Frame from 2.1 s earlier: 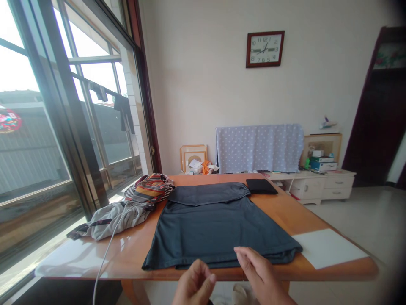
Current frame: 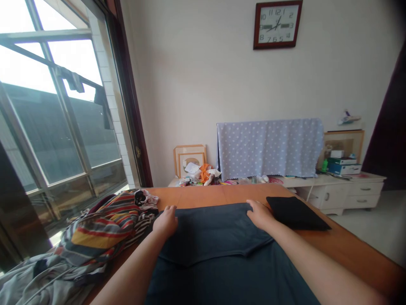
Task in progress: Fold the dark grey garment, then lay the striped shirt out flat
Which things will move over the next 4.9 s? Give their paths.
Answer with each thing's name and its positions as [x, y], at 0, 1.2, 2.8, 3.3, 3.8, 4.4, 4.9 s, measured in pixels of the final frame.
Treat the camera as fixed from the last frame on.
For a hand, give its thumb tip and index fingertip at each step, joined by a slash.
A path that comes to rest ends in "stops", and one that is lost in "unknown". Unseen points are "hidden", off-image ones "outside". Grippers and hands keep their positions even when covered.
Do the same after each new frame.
dark grey garment: [222, 258] outside outside outside outside outside outside
left hand: [175, 218]/[177, 209] [129, 288]/[131, 278] outside outside/[201, 302] outside/[202, 297] unknown
right hand: [251, 212]/[247, 202] [311, 258]/[297, 242] outside [336, 277]/[334, 291] [336, 263]/[336, 275] outside/[321, 285] outside/[280, 284]

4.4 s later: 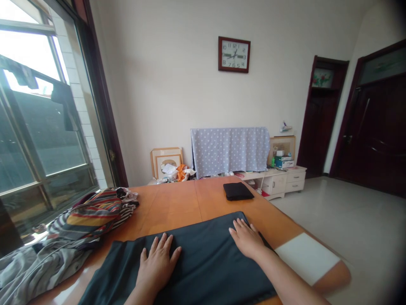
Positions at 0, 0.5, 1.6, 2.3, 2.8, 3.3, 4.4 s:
dark grey garment: [193, 261] [190, 269] [182, 267] [183, 280] [181, 281] [180, 269] [182, 273]
right hand: [233, 226]/[234, 219] [213, 235]/[217, 224] [211, 243]/[215, 230] stops

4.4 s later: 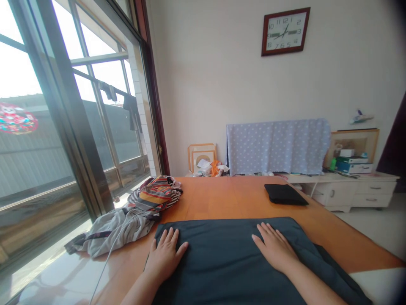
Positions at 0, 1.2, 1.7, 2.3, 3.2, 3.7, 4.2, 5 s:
dark grey garment: [227, 259] [231, 257] [233, 256] [232, 263] [218, 262] [212, 265] [212, 262] [200, 248]
left hand: [187, 244]/[180, 231] [202, 260]/[198, 241] [222, 277]/[216, 253] [224, 273]/[215, 252] [222, 273]/[214, 253] [214, 276]/[213, 253] [216, 265]/[210, 247] [210, 266]/[208, 252]
right hand: [255, 237]/[258, 227] [324, 245]/[328, 250] [315, 258]/[322, 256] [311, 248]/[309, 254] [234, 257]/[226, 242] [224, 244]/[224, 239] [235, 239]/[231, 237] [210, 240]/[211, 232]

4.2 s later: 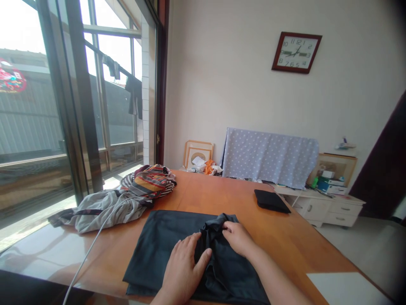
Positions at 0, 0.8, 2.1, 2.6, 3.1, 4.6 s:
dark grey garment: [202, 250] [191, 236] [188, 254] [208, 255] [229, 245] [193, 256]
left hand: [206, 252]/[201, 236] [200, 252]/[199, 240] [157, 239]/[158, 240] [196, 213]/[195, 209] [254, 250]/[244, 238] [160, 230]/[159, 220]
right hand: [224, 232]/[220, 231] [202, 231]/[202, 224] [194, 252]/[198, 234] [230, 223]/[219, 223] [250, 235]/[241, 238] [229, 220]/[226, 223]

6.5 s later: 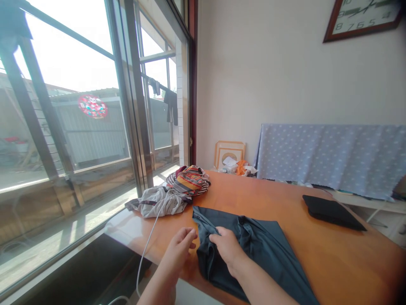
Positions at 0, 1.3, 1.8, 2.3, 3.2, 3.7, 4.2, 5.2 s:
dark grey garment: [244, 250] [221, 254] [238, 252] [253, 249] [260, 245] [260, 249] [259, 247] [255, 245]
right hand: [210, 237]/[207, 236] [252, 223]/[254, 219] [286, 235]/[287, 239] [294, 231]/[293, 224] [262, 227]/[265, 221] [271, 227]/[273, 233] [268, 243]/[271, 250] [264, 219]/[262, 220]

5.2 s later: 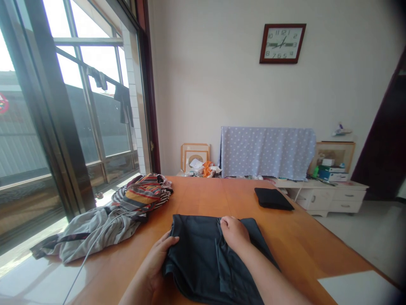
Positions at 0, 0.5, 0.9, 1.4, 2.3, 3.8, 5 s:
dark grey garment: [213, 257] [213, 255] [231, 261] [247, 245] [254, 263] [247, 253] [248, 260]
left hand: [180, 238]/[182, 230] [184, 231]/[186, 221] [209, 222]/[209, 210] [284, 262]/[267, 237] [240, 276]/[244, 276] [241, 233]/[241, 226] [224, 232]/[216, 223]
right hand: [222, 223]/[221, 224] [215, 246]/[217, 234] [259, 225]/[245, 227] [281, 233]/[263, 237] [278, 254]/[276, 241] [249, 225]/[246, 215] [264, 226]/[267, 221]

